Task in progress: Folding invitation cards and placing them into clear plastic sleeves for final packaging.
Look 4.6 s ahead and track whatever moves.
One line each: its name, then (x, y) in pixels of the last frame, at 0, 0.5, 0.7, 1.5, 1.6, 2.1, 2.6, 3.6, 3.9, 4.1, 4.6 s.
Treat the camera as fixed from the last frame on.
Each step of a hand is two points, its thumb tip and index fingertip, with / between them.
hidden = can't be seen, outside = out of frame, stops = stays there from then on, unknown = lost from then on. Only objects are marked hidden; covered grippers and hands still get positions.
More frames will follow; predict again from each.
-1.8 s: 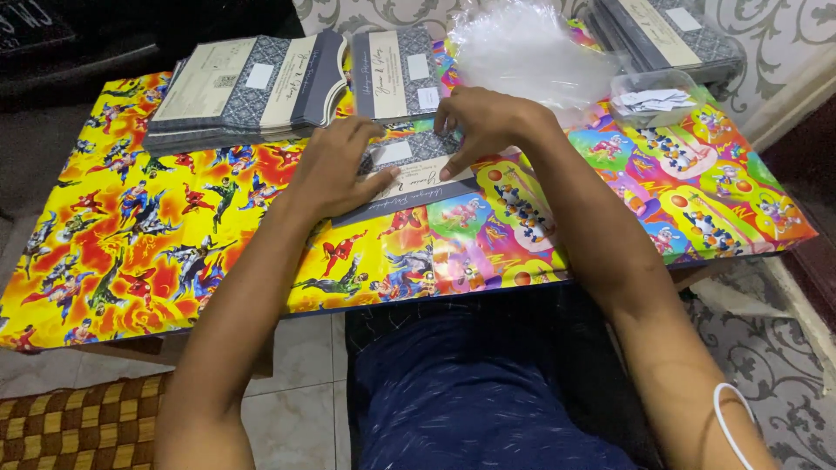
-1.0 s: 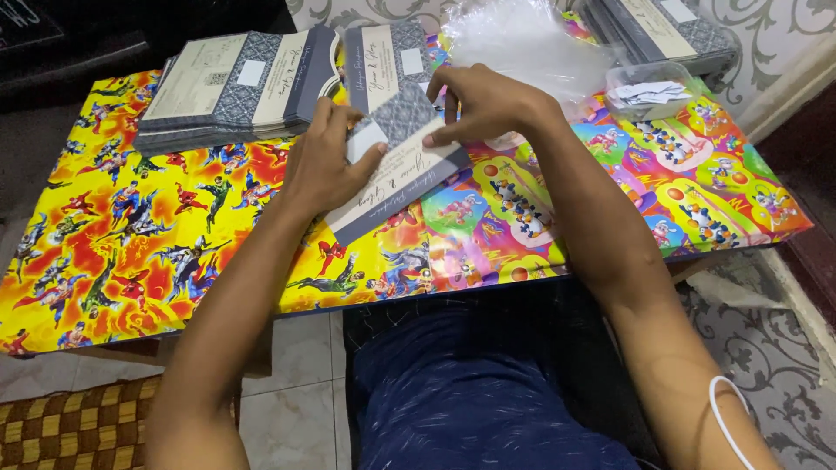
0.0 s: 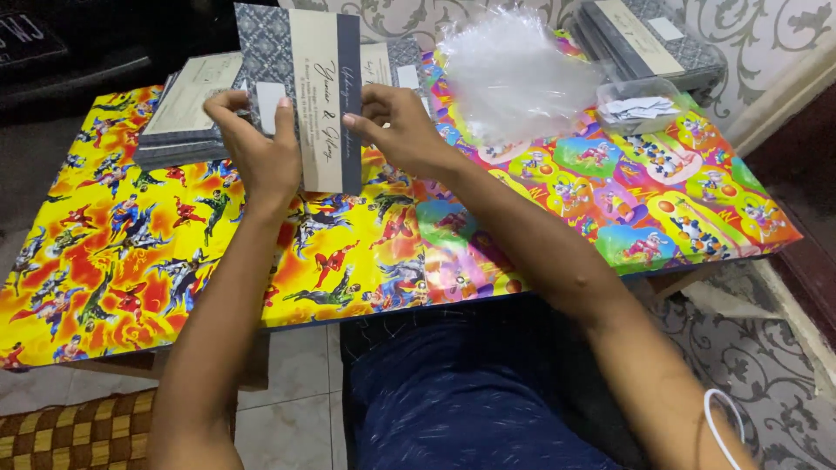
grey and cream invitation card: (306, 102) (296, 128) (297, 136) (285, 163) (291, 160) (305, 151) (295, 155) (297, 161) (296, 161) (301, 167) (301, 167)
clear plastic sleeve: hidden hidden hidden hidden hidden hidden hidden (508, 66) (489, 54) (455, 46) (372, 52)
left hand: (283, 101)/(246, 101) (303, 113)/(272, 82) (304, 115)/(278, 84) (299, 127)/(281, 117) (300, 129)/(283, 119) (319, 123)/(301, 118) (314, 127)/(299, 120) (320, 131)/(302, 111) (320, 122)/(295, 95) (334, 102)/(301, 57) (338, 64)/(292, 11)
right hand: (344, 120)/(353, 117) (319, 128)/(325, 104) (317, 138)/(321, 116) (315, 152)/(321, 137) (319, 151)/(328, 133) (346, 127)/(347, 113) (468, 90)/(503, 64) (519, 56)/(517, 50) (489, 27)/(484, 18) (480, 33)/(472, 29) (416, 47)/(405, 40)

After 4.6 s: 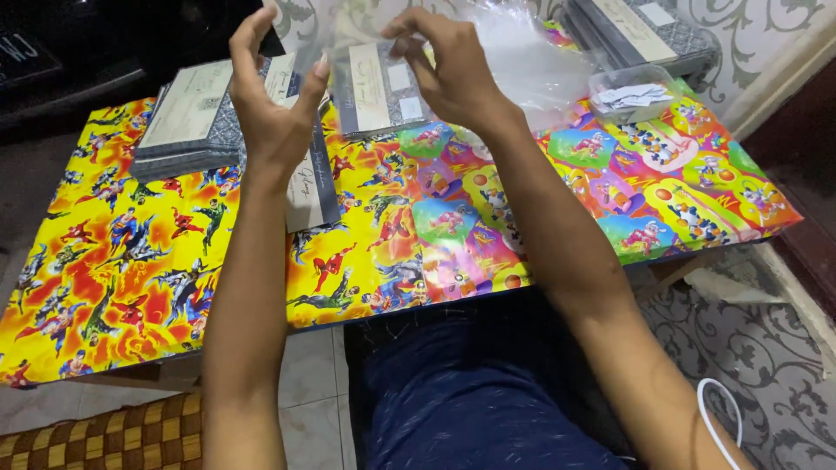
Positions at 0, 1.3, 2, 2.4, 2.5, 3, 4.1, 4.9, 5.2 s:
clear plastic sleeve: (355, 52) (350, 71) (346, 64) (355, 65) (359, 69) (362, 73) (321, 88) (313, 77) (313, 80)
left hand: (321, 66)/(271, 16) (292, 62)/(291, 64) (235, 57)/(297, 70) (287, 70)/(294, 81) (283, 66)/(292, 85) (275, 61)/(284, 79) (286, 62)/(298, 69) (285, 51)/(264, 26) (268, 38)/(268, 31)
right hand: (399, 45)/(388, 38) (416, 39)/(412, 30) (419, 28)/(418, 21) (428, 36)/(427, 30) (431, 34)/(432, 29) (444, 32)/(444, 26) (341, 104)/(336, 98) (354, 78)/(347, 67) (349, 72)/(346, 65)

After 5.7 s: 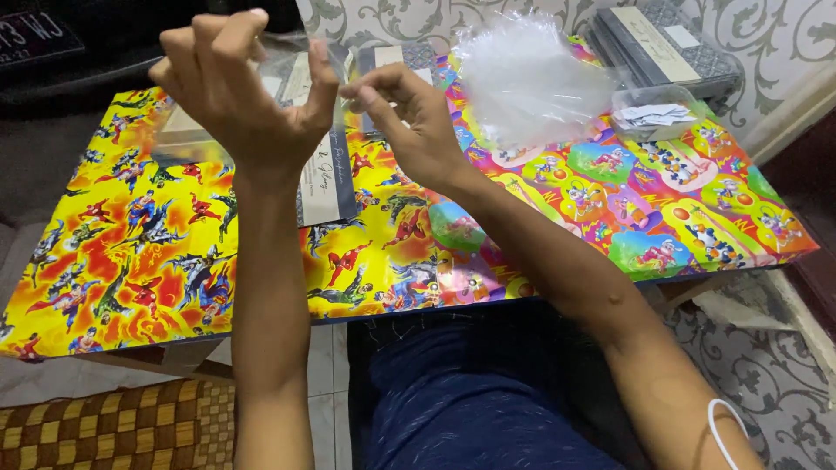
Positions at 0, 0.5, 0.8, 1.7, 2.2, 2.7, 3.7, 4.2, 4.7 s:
clear plastic sleeve: (298, 86) (322, 88) (332, 96) (332, 93) (334, 94) (343, 97) (336, 96) stops
left hand: (311, 42)/(263, 20) (290, 49)/(263, 40) (314, 56)/(291, 46) (317, 62)/(328, 40) (318, 64)/(329, 38) (330, 74)/(339, 66) (311, 79)/(322, 61) (292, 68)/(305, 55) (282, 70)/(305, 55)
right hand: (361, 93)/(355, 91) (365, 111)/(352, 101) (355, 120)/(357, 93) (369, 111)/(349, 101) (372, 110)/(351, 100) (377, 106)/(355, 96) (367, 112)/(355, 90) (368, 112)/(354, 94) (375, 112)/(363, 99)

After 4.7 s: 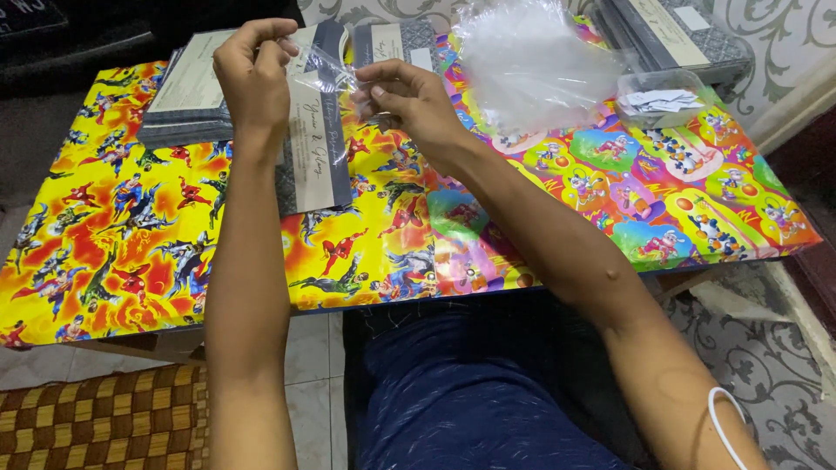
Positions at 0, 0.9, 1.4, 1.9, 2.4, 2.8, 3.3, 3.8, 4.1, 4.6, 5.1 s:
grey and cream invitation card: (300, 144) (311, 145) (484, 50) (431, 70) (425, 93) (426, 105) (415, 112) (405, 108) (405, 106) (405, 106) (421, 87)
clear plastic sleeve: (327, 70) (315, 96) (340, 93) (323, 98) (317, 111) (318, 123) (317, 128) (312, 129) (314, 128) (320, 125) (319, 100)
left hand: (273, 44)/(298, 27) (272, 46)/(298, 33) (309, 60)/(327, 53) (325, 67)/(341, 60) (335, 73)/(338, 83) (349, 84)/(360, 60) (369, 97)/(366, 68) (365, 97)/(359, 66) (366, 101)/(363, 65) (382, 106)/(366, 38) (393, 164)/(355, 38)
right hand: (372, 91)/(359, 77) (360, 138)/(356, 101) (498, 10)/(504, 14) (484, 26)/(486, 34) (460, 37)/(436, 35) (459, 48)/(434, 45) (438, 49)/(426, 38) (457, 51)/(465, 19) (458, 45)/(469, 15) (452, 37)/(467, 7) (477, 24)/(491, 7)

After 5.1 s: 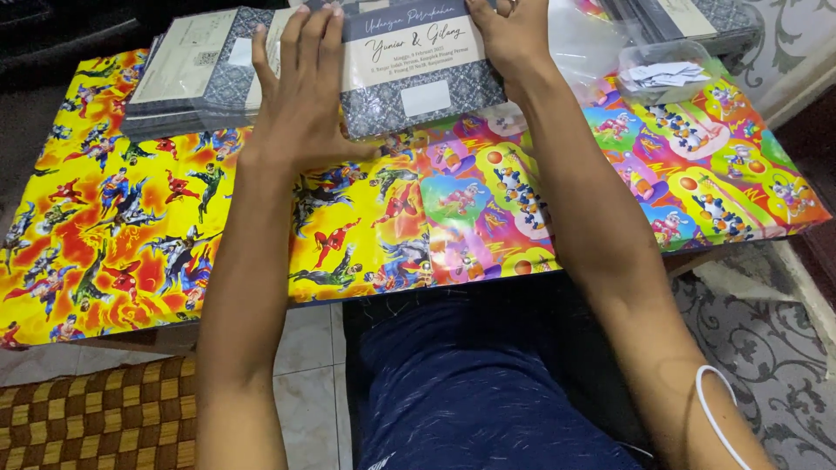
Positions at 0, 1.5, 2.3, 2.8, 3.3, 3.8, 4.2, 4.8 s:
grey and cream invitation card: (410, 65) (377, 64) (355, 74) (339, 86) (323, 93) (313, 97) stops
clear plastic sleeve: (303, 84) (289, 93) (293, 94) (301, 98) (308, 96) stops
left hand: (384, 149)/(337, 15) (388, 125)/(329, 12) (383, 130)/(334, 14) (385, 129)/(344, 17) (388, 136)/(351, 21) (396, 135)/(357, 23) stops
right hand: outside (457, 23)/(460, 22) (441, 24)/(432, 12) (421, 35)/(418, 19) (403, 46)/(403, 33) (393, 54)/(393, 43) (391, 60)/(388, 48) (389, 69)/(386, 52)

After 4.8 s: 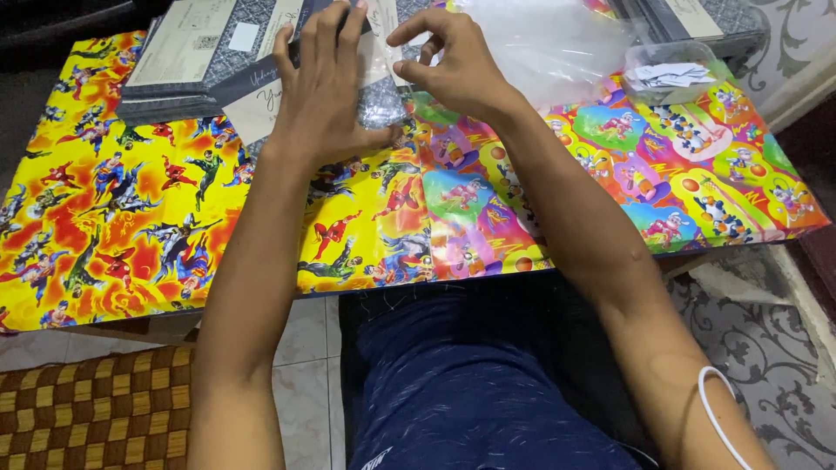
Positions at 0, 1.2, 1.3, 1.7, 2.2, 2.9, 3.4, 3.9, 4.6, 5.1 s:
grey and cream invitation card: (311, 89) (337, 92) (333, 91) (326, 85) (315, 69) (324, 113) (325, 109) (329, 109) (334, 103) (331, 97)
clear plastic sleeve: (313, 89) (342, 87) (338, 87) (330, 82) (319, 67) (330, 109) (330, 106) (335, 104) (339, 99) (336, 92)
small white paper slip: hidden hidden hidden hidden hidden (646, 75) outside (398, 59) (391, 92) (380, 106)
left hand: (401, 122)/(362, 8) (366, 57)/(334, 28) (365, 58)/(332, 27) (358, 49)/(328, 21) (365, 21)/outside (363, 65)/(337, 46) (361, 67)/(340, 48) (356, 66)/(334, 44) (357, 64)/(335, 41) (344, 52)/(321, 33)
right hand: (394, 61)/(392, 43) (416, 62)/(411, 47) (436, 55)/(434, 41) (629, 50)/(666, 39) (646, 70)/(686, 57) (662, 63)/(677, 47) outside (400, 48)/(387, 42) (401, 82)/(400, 57) (408, 71)/(401, 54)

